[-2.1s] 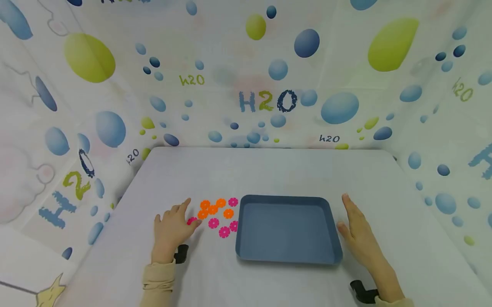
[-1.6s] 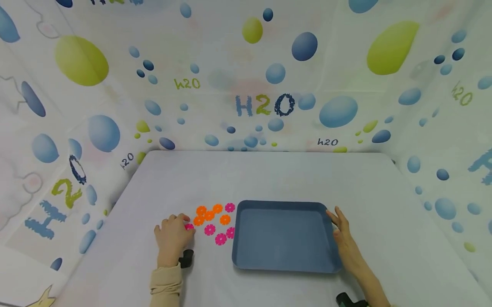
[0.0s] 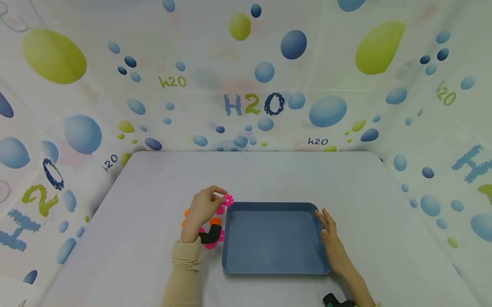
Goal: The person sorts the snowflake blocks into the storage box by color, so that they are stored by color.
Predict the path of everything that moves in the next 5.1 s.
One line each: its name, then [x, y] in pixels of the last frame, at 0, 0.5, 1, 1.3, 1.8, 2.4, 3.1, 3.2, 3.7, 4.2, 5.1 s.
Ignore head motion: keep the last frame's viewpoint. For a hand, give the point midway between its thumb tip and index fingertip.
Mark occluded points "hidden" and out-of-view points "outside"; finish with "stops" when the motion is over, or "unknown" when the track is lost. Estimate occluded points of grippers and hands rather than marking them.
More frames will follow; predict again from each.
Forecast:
pink snowflake block: [228, 200] [275, 198] [306, 213] stops
pink snowflake block: [220, 210] [220, 210] [220, 210] [220, 210] [220, 210] [220, 210] [220, 210] [220, 210] [219, 209] [218, 209] [231, 188]
left hand: [220, 197] [267, 193] [296, 208] [295, 211] [289, 208] [251, 186] [212, 201] [212, 204] [213, 210] [213, 209] [221, 183]

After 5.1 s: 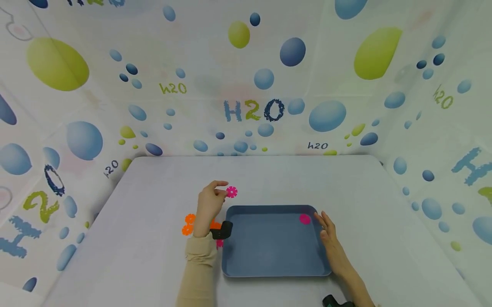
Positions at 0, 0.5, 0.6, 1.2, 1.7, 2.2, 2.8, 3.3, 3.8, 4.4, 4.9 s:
pink snowflake block: [231, 192] [261, 194] [264, 196] [290, 209] [292, 219] stops
left hand: [221, 187] [249, 189] [253, 190] [278, 207] [280, 215] [278, 215] [276, 203] [231, 196] [212, 217] [214, 237] [216, 239]

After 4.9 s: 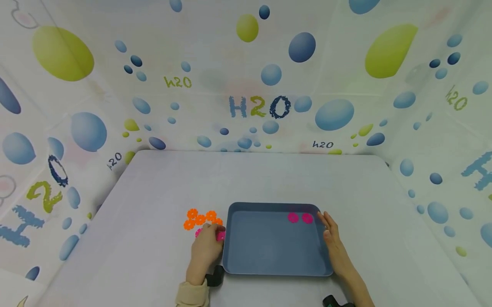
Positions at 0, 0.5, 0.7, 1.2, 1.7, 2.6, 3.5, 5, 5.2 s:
pink snowflake block: [221, 236] [217, 233] [216, 222] [235, 203] [266, 201] [278, 217] stops
left hand: [217, 235] [211, 229] [207, 219] [228, 199] [260, 197] [270, 212] [267, 205] [209, 229] [207, 237]

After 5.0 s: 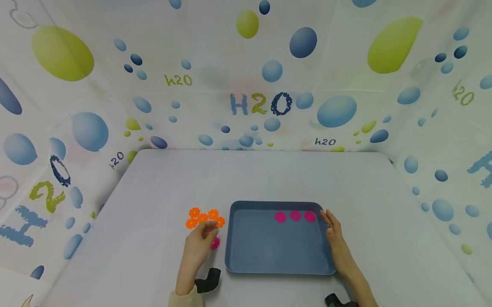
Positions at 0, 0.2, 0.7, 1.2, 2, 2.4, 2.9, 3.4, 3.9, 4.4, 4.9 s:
pink snowflake block: [214, 243] [214, 243] [214, 243] [209, 243] [219, 217] [231, 205] [253, 200] [263, 210] [265, 215] stops
left hand: [211, 228] [209, 236] [208, 241] [208, 246] [213, 213] [226, 201] [246, 196] [256, 205] [258, 211] stops

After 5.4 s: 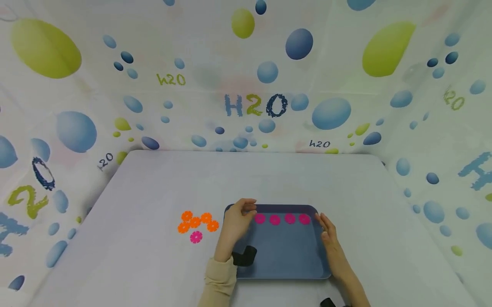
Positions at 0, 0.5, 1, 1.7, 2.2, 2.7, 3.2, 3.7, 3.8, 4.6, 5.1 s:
pink snowflake block: [196, 237] [196, 237] [196, 237] [196, 237] [194, 237] [196, 236] [201, 220] [222, 203] [225, 202] [244, 214] [245, 217]
left hand: [251, 206] [214, 208] [194, 224] [189, 233] [189, 236] [191, 236] [199, 220] [215, 200] [218, 199] [236, 210] [236, 213]

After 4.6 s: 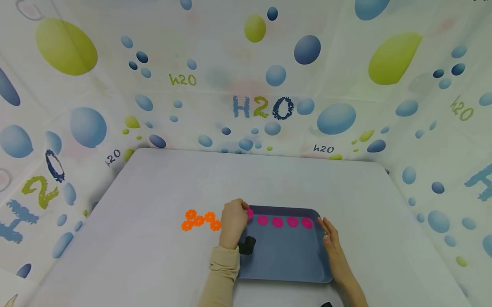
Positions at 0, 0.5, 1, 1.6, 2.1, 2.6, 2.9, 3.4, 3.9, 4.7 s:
orange snowflake block: [216, 225] [216, 225] [216, 225] [216, 225] [216, 225] [216, 225] [216, 225] [212, 226] [210, 217] [232, 204]
left hand: [240, 210] [240, 213] [237, 205] [209, 196] [206, 215] [208, 221] [211, 222] [208, 228] [207, 218] [224, 198]

